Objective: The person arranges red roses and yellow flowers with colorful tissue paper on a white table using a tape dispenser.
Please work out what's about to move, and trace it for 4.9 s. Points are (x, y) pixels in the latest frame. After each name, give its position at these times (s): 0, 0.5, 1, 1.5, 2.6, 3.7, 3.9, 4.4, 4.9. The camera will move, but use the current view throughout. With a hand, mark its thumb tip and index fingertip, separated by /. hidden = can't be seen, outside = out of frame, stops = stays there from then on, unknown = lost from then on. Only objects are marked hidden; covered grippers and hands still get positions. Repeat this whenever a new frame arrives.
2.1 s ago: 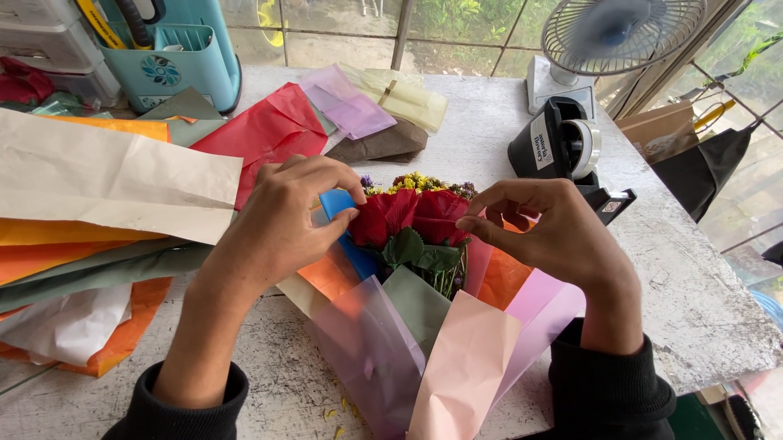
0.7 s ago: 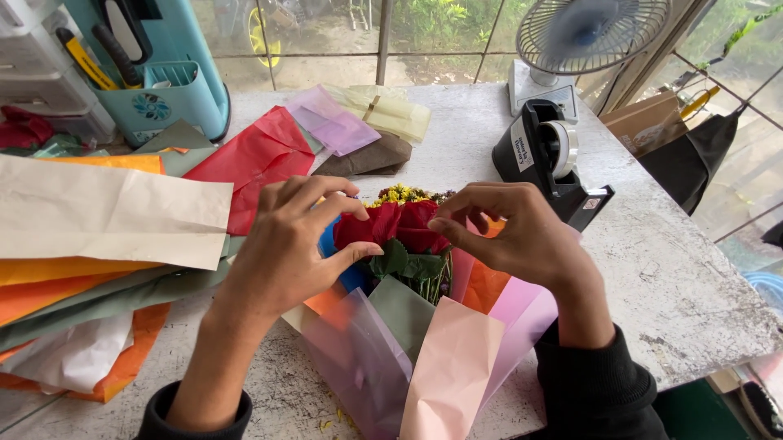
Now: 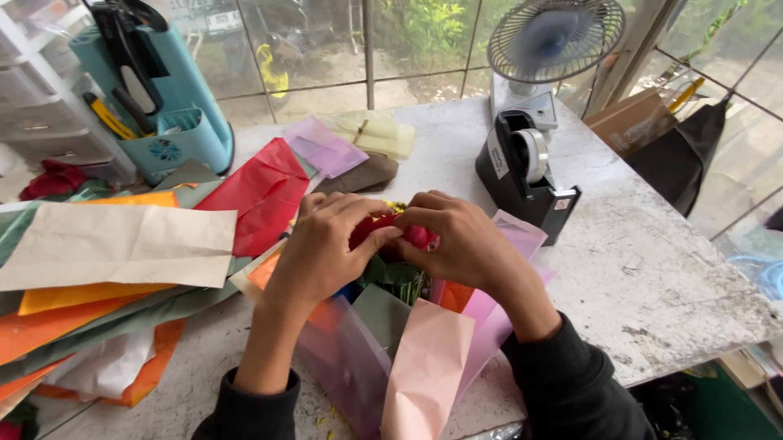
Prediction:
red rose bouquet wrapped in colored paper: (391, 271) (384, 267) (382, 271) (372, 272) (382, 271) stops
left hand: (401, 226)/(394, 205) (385, 230)/(380, 213) (378, 231)/(370, 215) (352, 223)/(349, 206) (354, 216)/(356, 231) (350, 216)/(351, 240) (348, 216)/(350, 242) (352, 217)/(355, 227) (330, 253)/(349, 204)

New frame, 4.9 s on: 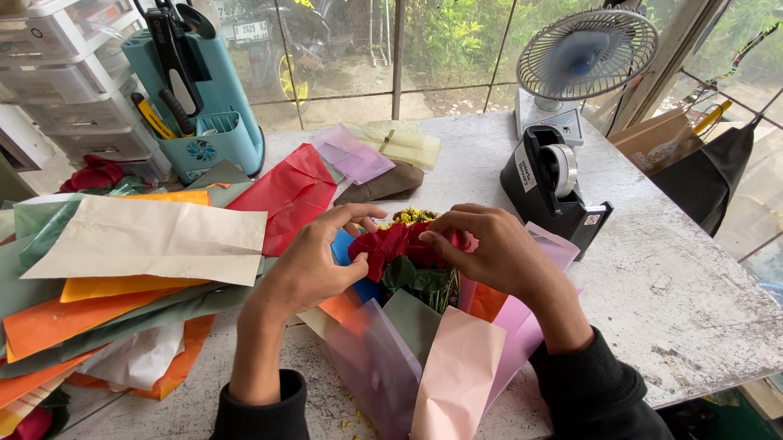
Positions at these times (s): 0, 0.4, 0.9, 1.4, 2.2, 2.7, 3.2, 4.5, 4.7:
left hand: (364, 261)/(383, 214) (357, 269)/(382, 228) (366, 271)/(383, 227) (380, 279)/(388, 226) (368, 236)/(366, 204) (369, 247)/(370, 210) (364, 251)/(373, 207) (359, 242)/(375, 212) (359, 240)/(374, 210)

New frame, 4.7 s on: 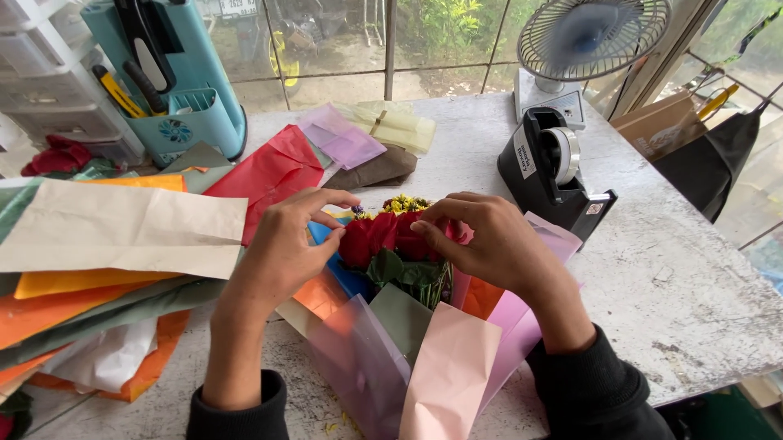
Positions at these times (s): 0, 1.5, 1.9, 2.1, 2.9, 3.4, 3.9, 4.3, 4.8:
left hand: (344, 233)/(361, 200) (349, 235)/(357, 200) (350, 235)/(358, 203) (351, 239)/(358, 205) (333, 217)/(356, 197) (361, 285)/(362, 234) (356, 242)/(359, 211) (350, 232)/(361, 208) (352, 229)/(363, 229)
right hand: (421, 231)/(419, 223) (421, 231)/(417, 224) (422, 231)/(419, 224) (421, 231)/(418, 224) (422, 231)/(419, 225) (431, 225)/(426, 221) (429, 226)/(425, 222) (428, 225)/(423, 221) (421, 249)/(422, 240)

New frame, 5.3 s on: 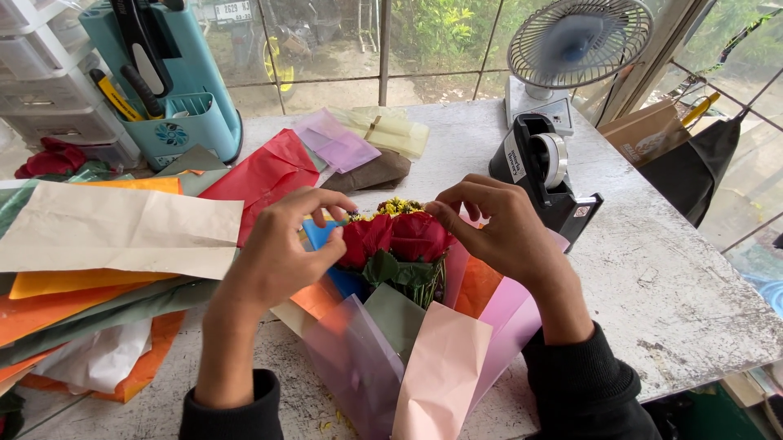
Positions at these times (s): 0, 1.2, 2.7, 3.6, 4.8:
red rose bouquet wrapped in colored paper: (399, 271) (380, 275) (353, 284) (363, 282) (368, 280)
left hand: (339, 236)/(354, 212) (339, 267)/(332, 236) (330, 275)/(333, 233) (343, 274)/(342, 256) (336, 267)/(335, 260)
right hand: (433, 208)/(432, 212) (407, 224)/(404, 220) (345, 273)/(342, 261) (338, 273)/(339, 259) (344, 268)/(354, 260)

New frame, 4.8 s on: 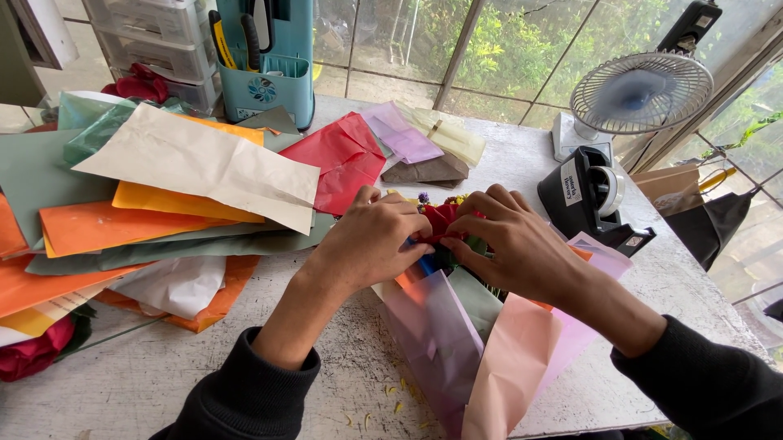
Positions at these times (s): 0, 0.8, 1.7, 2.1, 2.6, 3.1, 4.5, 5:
red rose bouquet wrapped in colored paper: (460, 262) (461, 260) (462, 261) (472, 261) (463, 261) (461, 260) (473, 262) (477, 263)
left hand: (426, 245)/(423, 239) (431, 235)/(423, 225) (422, 227)/(425, 223) (418, 233)/(423, 231) (425, 232)/(422, 234) (418, 237)/(415, 237) (431, 233)/(429, 231) (441, 237)/(443, 237)
right hand: (445, 245)/(453, 240) (450, 229)/(460, 235) (459, 220)/(474, 215) (498, 217)/(504, 210) (445, 237)/(448, 222) (448, 234)/(450, 224) unknown

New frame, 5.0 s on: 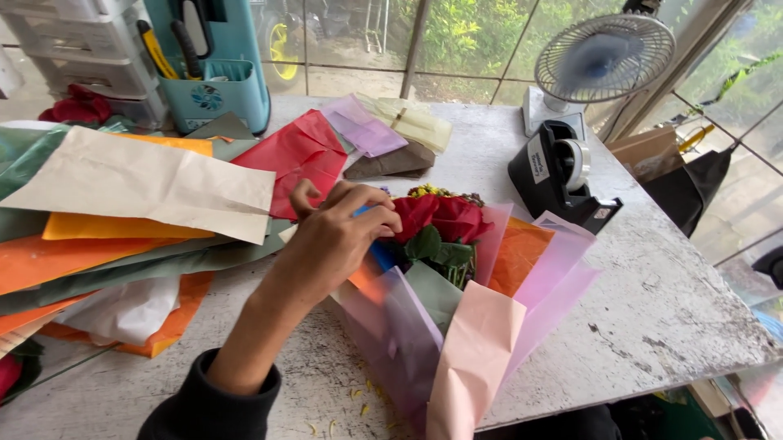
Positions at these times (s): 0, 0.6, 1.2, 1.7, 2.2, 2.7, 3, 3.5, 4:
left hand: (388, 230)/(389, 230) (378, 224)/(395, 234) (375, 222)/(395, 239) (392, 216)/(400, 229) (399, 216)/(399, 225) (395, 212)/(397, 217) (392, 209)/(397, 194) (395, 214)/(404, 201) (386, 209)/(395, 197)

